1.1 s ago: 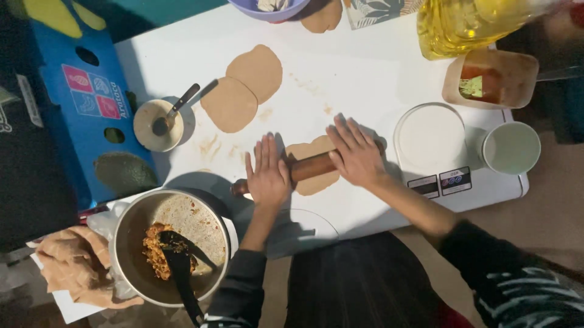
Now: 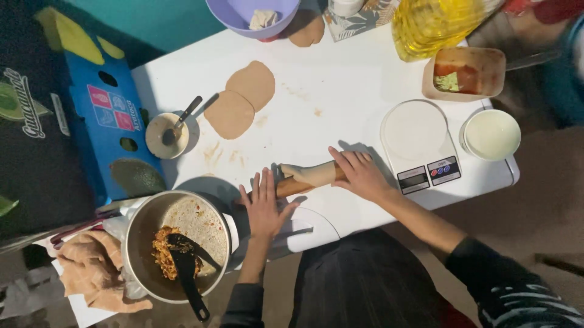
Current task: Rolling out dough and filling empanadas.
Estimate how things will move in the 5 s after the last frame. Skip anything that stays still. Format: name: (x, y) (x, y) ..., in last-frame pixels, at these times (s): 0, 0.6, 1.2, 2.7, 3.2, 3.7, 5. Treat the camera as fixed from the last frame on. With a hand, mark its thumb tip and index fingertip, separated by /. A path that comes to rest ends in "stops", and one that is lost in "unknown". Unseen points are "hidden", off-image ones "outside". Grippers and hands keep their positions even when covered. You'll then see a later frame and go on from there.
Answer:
wooden rolling pin: (307, 181) (297, 157) (304, 96) (337, 50) stops
flat round dough disc: (312, 173) (303, 168) (303, 168) (321, 159) (320, 159) (335, 135) (271, 144)
left hand: (299, 203)/(267, 171) (277, 185)/(260, 145) (265, 143)/(235, 128) (303, 144)/(296, 145) (310, 164)/(300, 154) (330, 145)/(325, 139) (256, 149)/(258, 148)
right hand: (334, 186)/(332, 149) (333, 162)/(326, 126) (347, 102)/(337, 78) (310, 150)/(303, 141) (316, 151)/(314, 146) (344, 125)/(336, 125) (277, 125)/(275, 130)

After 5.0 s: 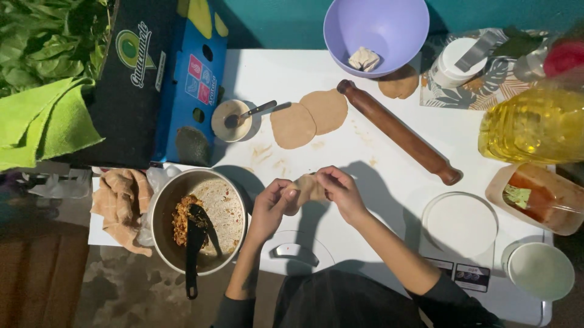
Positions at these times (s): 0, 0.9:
flat round dough disc: (308, 190) (262, 155)
left hand: (294, 192)/(295, 190) (250, 151)/(247, 140)
right hand: (320, 177)/(316, 179) (272, 159)/(273, 143)

